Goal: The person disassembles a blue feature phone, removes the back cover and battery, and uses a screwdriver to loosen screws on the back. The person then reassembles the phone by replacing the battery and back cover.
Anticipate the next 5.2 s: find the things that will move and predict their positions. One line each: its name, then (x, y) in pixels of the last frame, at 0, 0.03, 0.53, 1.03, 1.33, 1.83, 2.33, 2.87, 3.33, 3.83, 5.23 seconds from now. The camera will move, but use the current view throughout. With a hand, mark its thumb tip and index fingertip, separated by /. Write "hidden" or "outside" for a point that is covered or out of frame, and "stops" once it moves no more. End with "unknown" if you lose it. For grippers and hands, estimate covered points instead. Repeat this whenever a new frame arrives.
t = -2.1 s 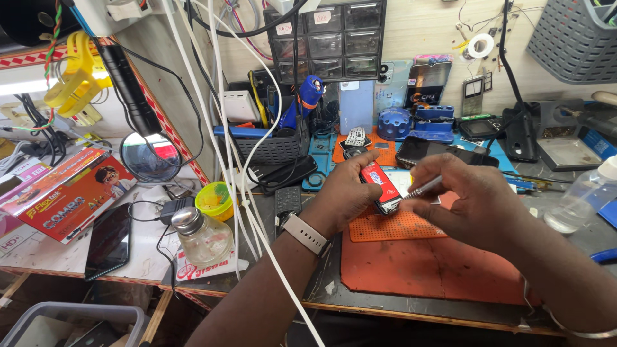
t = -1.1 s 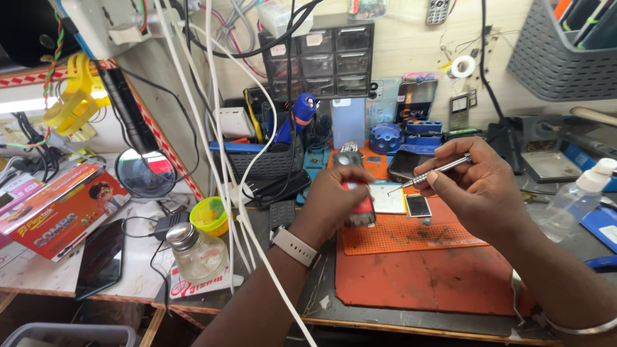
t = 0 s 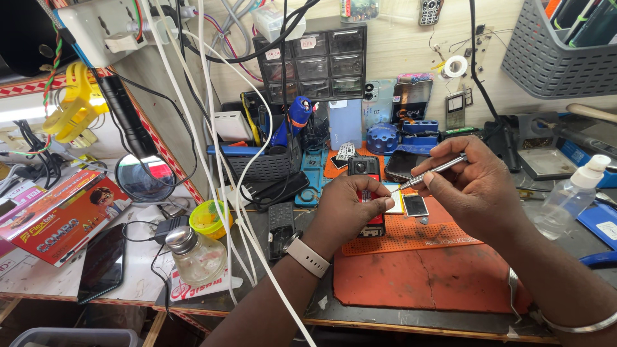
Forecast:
silver precision screwdriver: (429, 174) (429, 174) (434, 171) (416, 190) (419, 193) (416, 194) (442, 165) (430, 174) (426, 176) (415, 183) (411, 181)
left hand: (393, 204)/(387, 197) (394, 204)/(387, 198) (372, 204)/(373, 167) (372, 203)/(372, 164) (374, 202)/(372, 164) (368, 203)/(370, 164) (368, 202)/(357, 142) (370, 207)/(364, 145) (372, 206)/(364, 146) (371, 208)/(363, 150) (371, 205)/(362, 152)
right hand: (431, 177)/(437, 155) (431, 178)/(437, 156) (435, 174)/(443, 152) (412, 195)/(419, 173) (414, 198)/(418, 176) (409, 200)/(418, 180) (439, 165)/(454, 143) (427, 174)/(439, 153) (421, 178)/(432, 158) (403, 191)/(412, 173) (404, 190)/(412, 163)

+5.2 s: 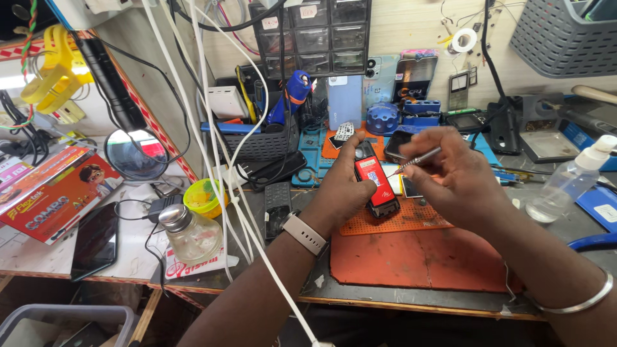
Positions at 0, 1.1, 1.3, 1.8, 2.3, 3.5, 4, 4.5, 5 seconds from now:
blue feature phone: (373, 179) (345, 159) (340, 158) (344, 163) (345, 166) (368, 183) (369, 183) (375, 182) (382, 175)
red phone battery: (376, 181) (348, 160) (344, 159) (346, 164) (346, 165) (370, 191) (371, 191) (378, 182) (384, 175)
silver precision screwdriver: (415, 162) (428, 156) (386, 195) (389, 190) (388, 188) (426, 156) (428, 154) (428, 154) (415, 166)
left hand: (372, 186)/(363, 132) (349, 159)/(312, 128) (346, 154)/(323, 131) (338, 163)/(318, 131) (344, 158)/(341, 142) (388, 184)/(381, 181) (390, 184)/(382, 182) (376, 192)/(376, 158) (390, 191)/(381, 145)
right hand: (406, 171)/(416, 143) (420, 161)/(429, 131) (389, 206)/(385, 179) (388, 198)/(386, 171) (387, 197)/(387, 170) (421, 159)/(435, 135) (424, 159)/(438, 136) (422, 159)/(437, 132) (404, 174)/(418, 146)

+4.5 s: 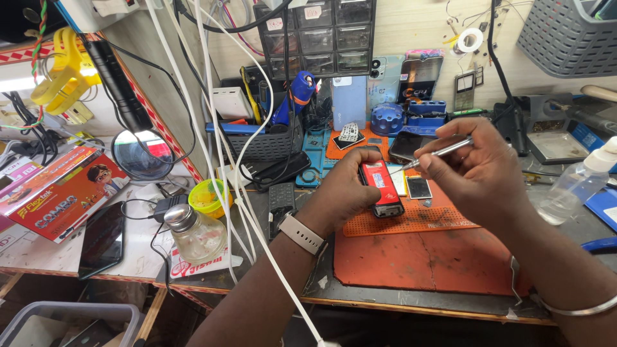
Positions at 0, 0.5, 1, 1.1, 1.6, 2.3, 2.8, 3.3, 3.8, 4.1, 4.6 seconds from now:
blue feature phone: (379, 184) (386, 177) (385, 177) (384, 177) (387, 179) (384, 178) (382, 176) (383, 170) (369, 166) (370, 166) (393, 157)
red phone battery: (382, 184) (388, 177) (388, 178) (388, 178) (390, 180) (387, 179) (386, 177) (386, 173) (372, 168) (374, 167) hidden
silver precision screwdriver: (433, 156) (419, 168) (409, 170) (416, 171) (414, 173) (408, 172) (408, 172) (448, 147) (411, 184) (433, 222) (433, 222)
left hand: (380, 195)/(380, 160) (394, 193)/(385, 147) (393, 193)/(384, 143) (395, 194)/(385, 144) (396, 193)/(387, 143) (396, 190)/(384, 144) (390, 186)/(384, 142) (374, 188)/(369, 141) (367, 164)/(357, 146) (369, 161)/(358, 146) (380, 167)/(366, 148)
right hand: (426, 161)/(441, 134) (408, 176)/(422, 148) (407, 182)/(410, 151) (404, 175)/(417, 152) (404, 177)/(412, 157) (408, 186)/(415, 154) (399, 186)/(415, 155) (447, 138)/(476, 105) (405, 193)/(416, 168) (380, 209)/(393, 161) (408, 172)/(395, 163)

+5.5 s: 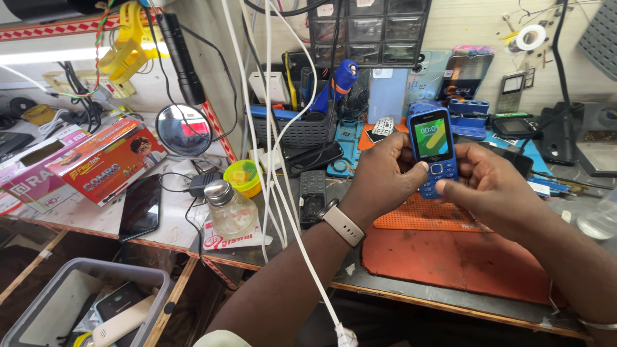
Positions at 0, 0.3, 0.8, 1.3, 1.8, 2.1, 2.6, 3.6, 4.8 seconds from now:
blue feature phone: (433, 152) (438, 154) (410, 148) (382, 146) (384, 146) (388, 148) (391, 155) (398, 157) (413, 166)
red phone battery: hidden hidden hidden (385, 148) (391, 148) (395, 150) (396, 157) (405, 160) (416, 171)
small white SIM card: (402, 202) (402, 202) (402, 202) hidden hidden hidden (457, 174) hidden hidden
left hand: (425, 166)/(423, 150) (427, 166)/(424, 149) (398, 144)/(407, 136) (369, 122)/(396, 131) (371, 123)/(400, 129) (374, 123)/(400, 133) (378, 127)/(402, 138) (389, 130)/(410, 142) (410, 140)/(431, 159)
right hand: (440, 186)/(435, 160) (435, 199)/(433, 150) (437, 185)/(435, 150) (411, 209)/(404, 205) (414, 211)/(422, 212) (415, 213)/(420, 208) (460, 174)/(456, 161) (471, 181)/(472, 175) (433, 164)/(436, 154)

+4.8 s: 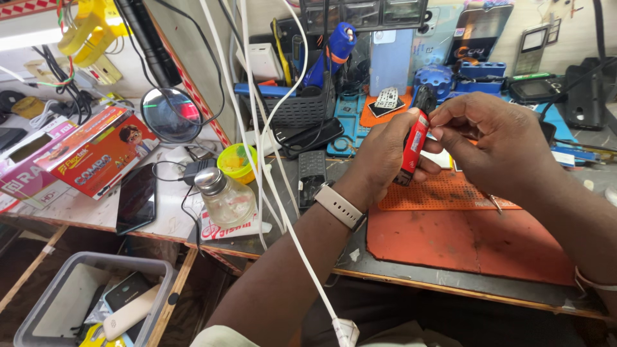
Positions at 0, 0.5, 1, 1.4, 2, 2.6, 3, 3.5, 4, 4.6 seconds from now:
blue feature phone: (414, 138) (420, 143) (397, 120) (414, 131) (423, 138) (425, 147) (438, 164) (437, 155) (451, 139) (453, 134)
red phone battery: (415, 143) (424, 148) (448, 194) (454, 194) stops
small white SIM card: hidden hidden hidden (426, 145) (438, 133) hidden hidden hidden hidden hidden
left hand: (409, 109)/(434, 129) (415, 110)/(440, 134) (375, 95)/(413, 95) (398, 105)/(418, 112) (407, 108)/(438, 125) (407, 107)/(445, 131) (424, 111)/(459, 157) (412, 103)/(456, 149) (429, 148)/(442, 124) (430, 147)/(441, 125)
right hand: (435, 134)/(438, 123) (448, 140)/(446, 135) (441, 162)/(444, 158) (432, 149)/(429, 145) (444, 141)/(438, 130) (423, 156)/(422, 146) (433, 170)/(438, 134) (425, 155)/(443, 120) (446, 139)/(461, 112) (444, 144)/(464, 136)

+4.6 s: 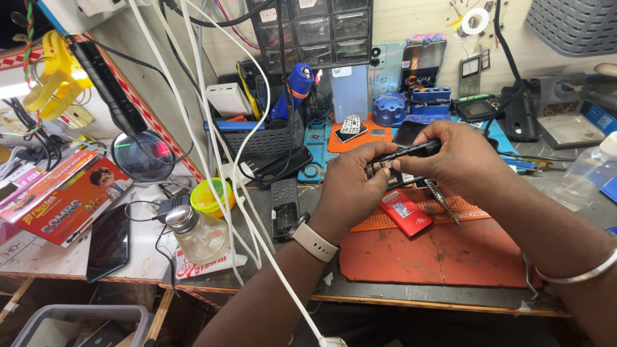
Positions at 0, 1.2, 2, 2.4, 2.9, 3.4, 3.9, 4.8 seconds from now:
left hand: (385, 170)/(393, 150) (382, 163)/(391, 149) (375, 155)/(378, 140) (372, 157)/(379, 141) (376, 153)/(381, 138) (380, 157)/(387, 148) stops
right hand: (398, 166)/(415, 157) (389, 168)/(411, 161) (440, 215)/(453, 172) (431, 213)/(439, 168) (387, 159)/(407, 133) (390, 161)/(404, 153) stops

